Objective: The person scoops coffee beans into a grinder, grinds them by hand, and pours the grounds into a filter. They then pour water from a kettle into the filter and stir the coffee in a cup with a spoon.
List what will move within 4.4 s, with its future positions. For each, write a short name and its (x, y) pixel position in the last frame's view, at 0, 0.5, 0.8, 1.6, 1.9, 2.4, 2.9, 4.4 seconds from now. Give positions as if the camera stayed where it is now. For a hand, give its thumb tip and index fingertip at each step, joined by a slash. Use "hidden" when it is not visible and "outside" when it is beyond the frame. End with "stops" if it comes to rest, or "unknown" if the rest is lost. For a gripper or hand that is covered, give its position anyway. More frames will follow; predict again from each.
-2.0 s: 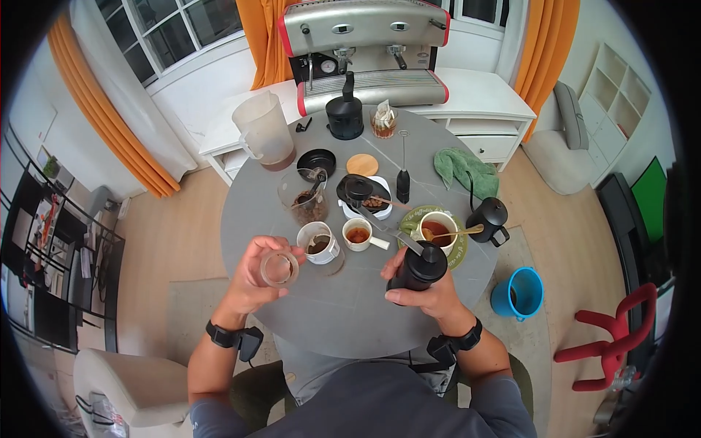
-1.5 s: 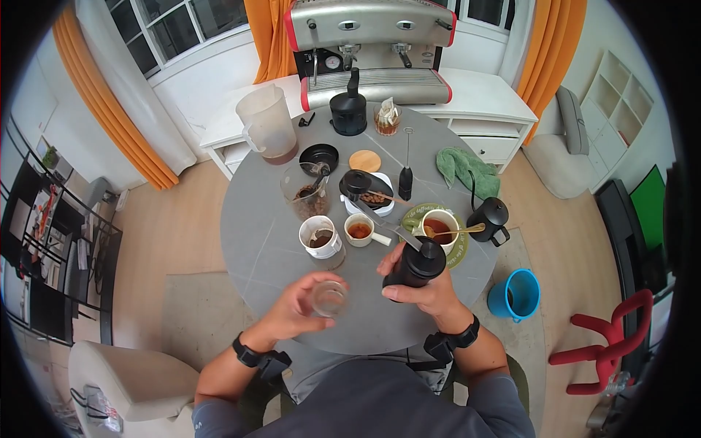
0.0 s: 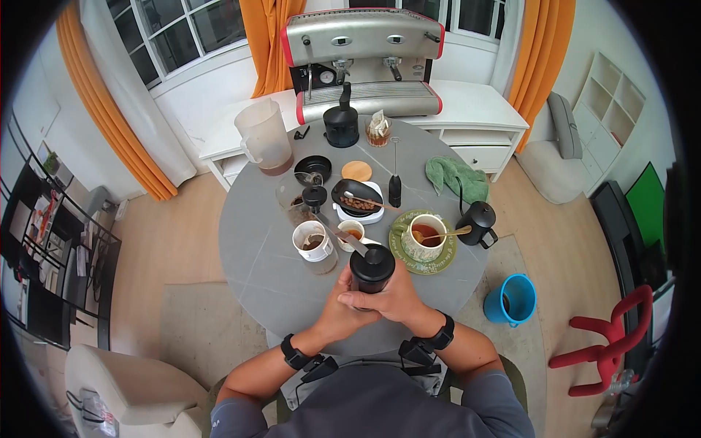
black hand-crank coffee grinder: (371, 269) (365, 271) (361, 278) (273, 283) (245, 255) (249, 253) (250, 253) (252, 239)
small clear grinder jar: hidden hidden hidden hidden (270, 282) hidden hidden (258, 261)
left hand: (384, 309)/(370, 266) (376, 310)/(367, 268) (370, 320)/(368, 294) (302, 305)/(278, 280) (269, 270)/(256, 258) (274, 268)/(255, 251) (275, 268)/(256, 252) (276, 264)/(259, 239)
right hand: (342, 299)/(349, 275) (337, 301)/(344, 274) (335, 310)/(339, 286) (367, 306)/(363, 259) (378, 308)/(372, 274) (388, 320)/(379, 287) (385, 314)/(378, 283) (378, 313)/(370, 284)

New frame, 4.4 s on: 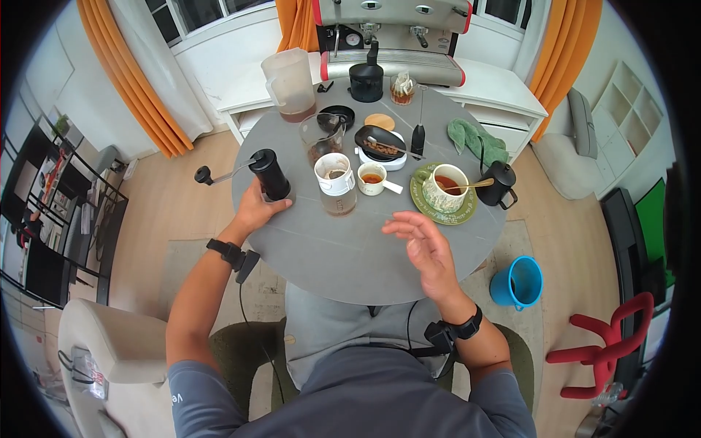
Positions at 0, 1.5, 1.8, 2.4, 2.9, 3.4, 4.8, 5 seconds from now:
small clear grinder jar: (274, 197) (286, 211) stops
glass cup with white coffee filter: (334, 177) (332, 177) (334, 179) (363, 218) stops
black gooseneck kettle: (495, 184) (495, 184) (495, 184) (495, 182) (496, 183) (533, 177) (447, 210) (451, 214)
left hand: (292, 203)/(276, 177) (354, 185)/(319, 157) (355, 190)/(332, 163) (380, 235)/(365, 195) (380, 235)/(365, 195) (381, 236)/(364, 193) (383, 233)/(370, 193) (382, 235)/(370, 194)
right hand: (404, 243)/(395, 215) (423, 221)/(411, 206) (461, 205)/(448, 195) (517, 192)/(511, 200) (516, 191)/(509, 208) (554, 190)/(548, 210) (478, 216)/(491, 242) (482, 218)/(495, 243)

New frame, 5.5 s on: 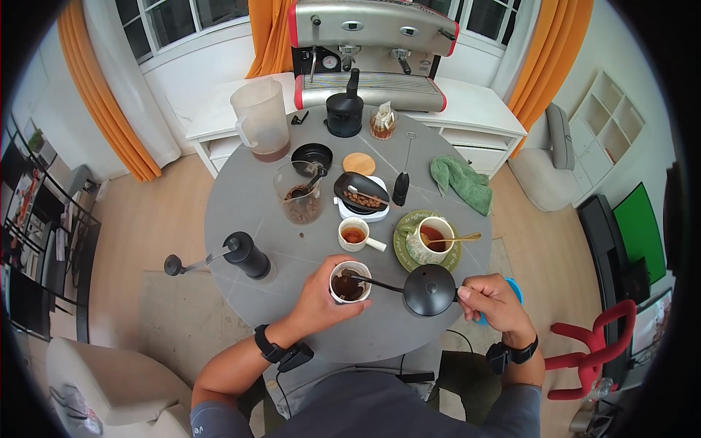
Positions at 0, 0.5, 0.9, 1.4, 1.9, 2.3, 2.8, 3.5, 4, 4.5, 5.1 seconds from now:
right hand: (459, 290)/(472, 312) (460, 291)/(471, 311) (460, 290)/(473, 310) (465, 287)/(474, 309) (475, 285)/(480, 307) (472, 284)/(480, 305) (464, 285)/(477, 300) unknown

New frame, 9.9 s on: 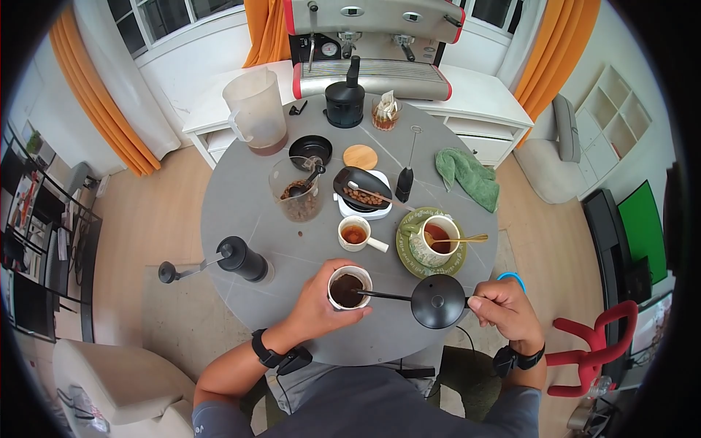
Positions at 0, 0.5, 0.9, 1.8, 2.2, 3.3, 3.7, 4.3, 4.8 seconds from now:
black gooseneck kettle: (438, 301) (440, 296) (444, 294) (520, 219) (492, 217) stops
black handheld milk frother: (404, 182) (404, 182) (404, 182) (404, 182) (404, 182) (404, 182) (406, 180) (472, 187) (425, 279)
right hand: (470, 300)/(483, 318) (473, 299)/(491, 310) (477, 295)/(491, 312) (552, 231)/(547, 259) (512, 224)/(504, 242) (406, 183)/(418, 163) (400, 183)/(414, 171) (463, 189)/(447, 180) (430, 291)/(430, 268)

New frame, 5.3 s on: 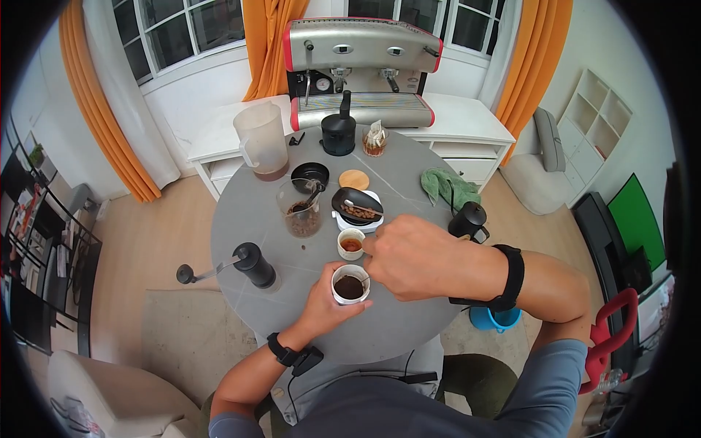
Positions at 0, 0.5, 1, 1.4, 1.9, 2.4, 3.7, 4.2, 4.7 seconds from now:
left hand: (371, 304)/(348, 266) (371, 303)/(348, 266) (371, 303)/(348, 266) (371, 303)/(349, 263) (378, 296)/(362, 256) (372, 291)/(364, 262) (374, 290)/(365, 270) stops
right hand: (394, 273)/(394, 265) (383, 279)/(385, 270) (384, 279)/(383, 271) (387, 278)/(382, 271) (382, 275)/(377, 265) (379, 275)/(375, 264) stops

